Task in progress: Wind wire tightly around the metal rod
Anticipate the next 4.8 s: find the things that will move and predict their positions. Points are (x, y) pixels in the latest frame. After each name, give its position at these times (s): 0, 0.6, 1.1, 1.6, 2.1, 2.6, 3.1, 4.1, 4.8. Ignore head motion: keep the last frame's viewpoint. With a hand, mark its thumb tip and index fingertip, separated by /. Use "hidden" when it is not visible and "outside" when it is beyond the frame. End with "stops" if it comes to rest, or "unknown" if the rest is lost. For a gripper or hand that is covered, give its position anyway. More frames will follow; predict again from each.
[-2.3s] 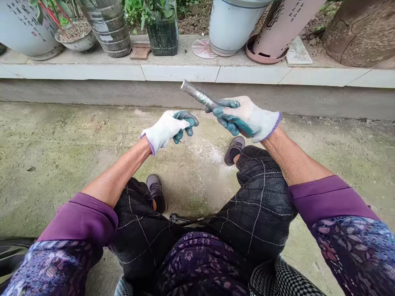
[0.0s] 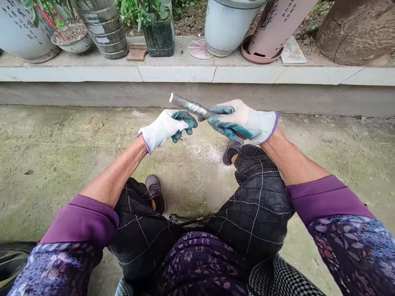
grey metal rod: (194, 108) (196, 131) (194, 109) (194, 102) (194, 141) (198, 105) (192, 140) (192, 120) (199, 120)
thin silver wire: (194, 108) (193, 131) (193, 109) (193, 102) (193, 141) (196, 105) (192, 140) (192, 120) (197, 121)
left hand: (194, 127)/(195, 127) (183, 130)/(187, 133) (191, 124)/(194, 124) (195, 130)/(198, 131) (181, 134)/(188, 135) (194, 125)/(197, 124) (186, 131)/(192, 131) (189, 126)/(193, 127) (192, 129)/(192, 131)
right hand: (204, 123)/(204, 123) (206, 136)/(205, 136) (201, 123)/(201, 122) (199, 118)/(199, 118) (206, 145)/(207, 145) (205, 117)/(207, 118) (206, 149)/(204, 146) (203, 132)/(202, 132) (209, 128)/(209, 124)

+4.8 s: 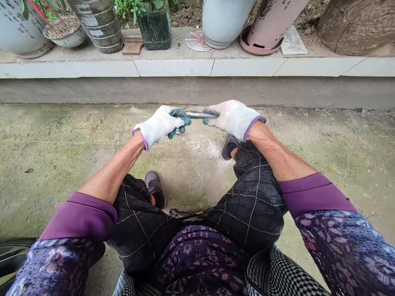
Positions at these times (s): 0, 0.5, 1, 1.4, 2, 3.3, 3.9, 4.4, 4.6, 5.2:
grey metal rod: (196, 115) (190, 123) (197, 121) (196, 94) (198, 127) (194, 121) (198, 124) (198, 100) (194, 99) (210, 82)
thin silver wire: (194, 115) (189, 123) (193, 121) (195, 94) (196, 127) (195, 121) (195, 123) (197, 99) (194, 99) (209, 80)
right hand: (206, 122)/(206, 119) (202, 135)/(199, 132) (204, 128)/(204, 126) (202, 112)/(203, 112) (212, 132)/(210, 131) (204, 135)/(202, 132) (207, 131)/(207, 129) (202, 114)/(203, 114) (200, 118)/(202, 117) (211, 97)/(212, 104)

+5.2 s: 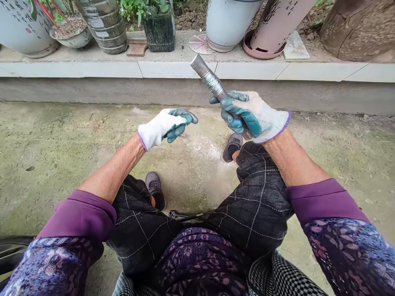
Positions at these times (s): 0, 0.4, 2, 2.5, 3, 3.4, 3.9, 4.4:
grey metal rod: (214, 84) (215, 84) (198, 131) (203, 114) (196, 97) (192, 141) (200, 120) (192, 115)
thin silver wire: (212, 82) (216, 83) (198, 131) (201, 113) (195, 97) (191, 141) (196, 120) (190, 114)
left hand: (192, 120)/(195, 123) (196, 119)/(199, 118) (194, 130)/(195, 130) (195, 126)/(196, 127) (199, 124)/(200, 125) (184, 131)/(190, 131) (182, 126)/(185, 127) (187, 132)/(192, 130)
right hand: (215, 99)/(215, 106) (218, 100)/(218, 100) (211, 141)/(208, 138) (213, 124)/(214, 122) (201, 117)/(200, 119) (206, 149)/(206, 146) (211, 128)/(211, 127) (205, 127)/(202, 124)

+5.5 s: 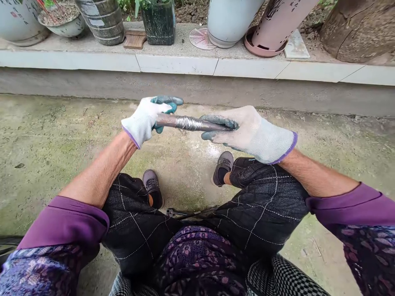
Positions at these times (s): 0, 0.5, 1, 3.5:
grey metal rod: (191, 124) (228, 75) (217, 92) (211, 107)
thin silver wire: (189, 123) (226, 73) (219, 90) (209, 106)
left hand: (174, 110)/(179, 108) (187, 131)/(191, 134) (184, 110)/(189, 114) (189, 160)/(191, 160)
right hand: (204, 137)/(198, 127) (229, 96)/(231, 97) (229, 107)/(225, 98) (220, 124)/(218, 121)

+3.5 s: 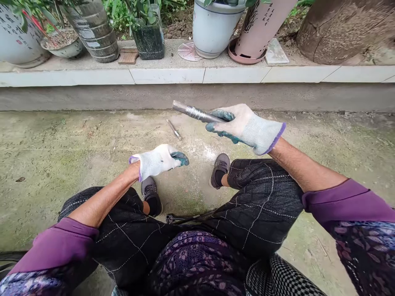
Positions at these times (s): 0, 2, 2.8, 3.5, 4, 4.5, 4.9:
grey metal rod: (197, 113) (191, 147) (197, 124) (200, 111) (188, 138) (196, 139) (192, 119)
thin silver wire: (196, 113) (191, 146) (193, 137) (198, 112) (189, 137) (194, 140) (190, 119)
left hand: (181, 163)/(184, 163) (184, 159)/(187, 158) (181, 150)/(185, 149) (192, 163)/(195, 166) (179, 148)/(183, 148) (182, 144)/(187, 143) (186, 148)/(195, 147)
right hand: (206, 128)/(205, 125) (206, 159)/(201, 154) unknown

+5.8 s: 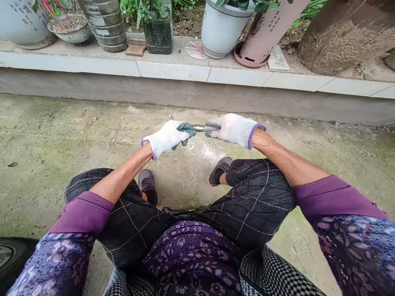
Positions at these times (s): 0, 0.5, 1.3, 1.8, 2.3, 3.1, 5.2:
grey metal rod: (195, 119) (194, 123) (194, 146) (199, 119) (201, 98) hidden (194, 132)
thin silver wire: (198, 128) (193, 122) (195, 146) (197, 119) (201, 98) (193, 144) (193, 132)
left hand: (191, 137)/(194, 137) (189, 130)/(196, 126) (186, 136)/(191, 137) (192, 138)/(196, 137) (192, 138)/(198, 137) (186, 137)/(192, 137) (191, 150)/(196, 150)

